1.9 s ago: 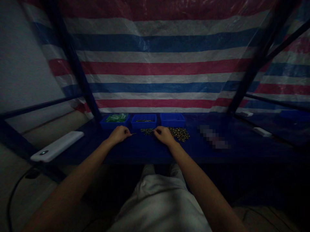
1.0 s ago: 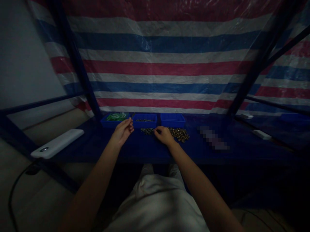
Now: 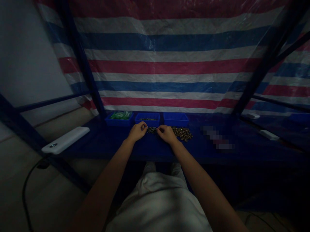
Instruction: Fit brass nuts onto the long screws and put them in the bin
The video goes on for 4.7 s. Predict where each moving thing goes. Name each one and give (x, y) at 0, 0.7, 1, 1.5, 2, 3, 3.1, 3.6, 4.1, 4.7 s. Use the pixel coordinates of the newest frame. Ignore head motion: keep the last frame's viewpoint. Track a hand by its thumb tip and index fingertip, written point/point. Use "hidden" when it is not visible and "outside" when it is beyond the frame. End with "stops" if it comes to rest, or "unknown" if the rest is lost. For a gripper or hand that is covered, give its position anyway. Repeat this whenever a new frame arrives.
long metal screw: hidden (145, 127) (134, 116) (134, 113) (138, 116) hidden hidden hidden hidden hidden
long metal screw: hidden hidden hidden hidden hidden hidden (146, 128) (146, 127) (137, 119) (140, 114)
left hand: (147, 128)/(147, 127) (144, 128)/(144, 128) (136, 119)/(137, 119) (134, 118)/(133, 116) (139, 119)/(138, 119) (145, 130)/(145, 129) (145, 130)/(145, 128) (143, 129)/(144, 128) (136, 120)/(138, 124) (138, 118)/(137, 118)

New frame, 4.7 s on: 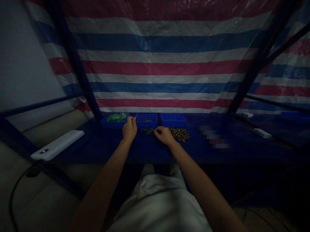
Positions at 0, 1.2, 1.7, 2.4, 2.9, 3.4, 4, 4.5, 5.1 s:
long metal screw: hidden hidden hidden (144, 130) (143, 127) (124, 115) (140, 120) hidden hidden
left hand: (135, 119)/(134, 120) (145, 130)/(145, 131) (144, 127)/(144, 127) (144, 131)/(144, 131) (144, 126)/(141, 130) (123, 115)/(130, 117) (138, 120)/(139, 122) (143, 131)/(142, 132) (139, 123)/(139, 126)

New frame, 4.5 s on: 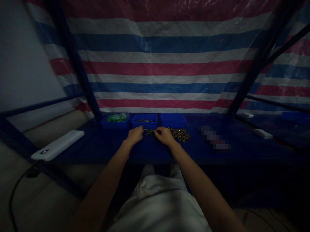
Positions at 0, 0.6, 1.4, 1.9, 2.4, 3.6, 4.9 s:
long metal screw: hidden hidden hidden (145, 130) (138, 118) hidden hidden
long metal screw: hidden hidden hidden hidden hidden (145, 123) (145, 115)
left hand: (143, 132)/(142, 132) (139, 124)/(139, 127) (137, 121)/(136, 121) (145, 130)/(146, 130) (137, 120)/(137, 122) (146, 127)/(146, 126) (143, 118)/(142, 119)

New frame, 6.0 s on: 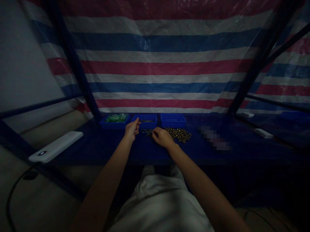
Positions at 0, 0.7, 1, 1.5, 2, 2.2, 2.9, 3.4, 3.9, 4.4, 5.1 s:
long metal screw: hidden hidden (146, 131) (147, 130) (150, 130) (151, 129) (150, 130) (150, 130) (136, 122) (140, 121) hidden
left hand: (140, 118)/(140, 123) (148, 136)/(147, 135) (146, 133)/(146, 133) (146, 130)/(147, 129) (150, 131)/(150, 129) (150, 131)/(149, 129) (148, 131)/(149, 130) (148, 133)/(149, 134) (137, 124)/(136, 125) (139, 121)/(139, 123) (144, 132)/(144, 132)

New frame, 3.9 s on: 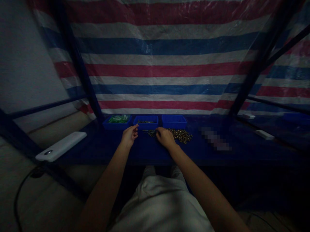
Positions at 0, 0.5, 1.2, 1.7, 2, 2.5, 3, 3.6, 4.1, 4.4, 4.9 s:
long metal screw: hidden hidden hidden hidden hidden hidden hidden (145, 131) (145, 130) (140, 122) (134, 119)
left hand: (139, 124)/(138, 126) (141, 122)/(141, 124) (146, 133)/(146, 132) (144, 134)/(144, 132) (144, 133)/(145, 134) (143, 134)/(145, 133) (139, 137)/(144, 135) (143, 131)/(143, 131) (144, 131)/(144, 133) (139, 123)/(140, 126) (134, 119)/(137, 121)

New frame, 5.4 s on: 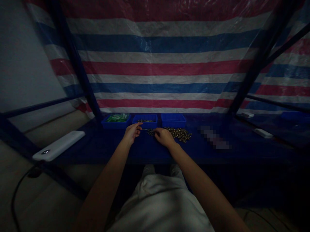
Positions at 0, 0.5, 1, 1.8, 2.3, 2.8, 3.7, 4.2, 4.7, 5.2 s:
long metal screw: hidden hidden hidden (144, 128) (142, 130) (139, 119) (142, 120) hidden hidden hidden
long metal screw: hidden hidden hidden hidden hidden hidden hidden (145, 131) (144, 129) (139, 121)
left hand: (140, 123)/(143, 124) (141, 131)/(143, 130) (141, 133)/(142, 134) (144, 127)/(144, 128) (140, 131)/(141, 131) (137, 123)/(137, 124) (143, 122)/(143, 124) (145, 131)/(145, 131) (139, 132)/(142, 130) (139, 122)/(136, 122)

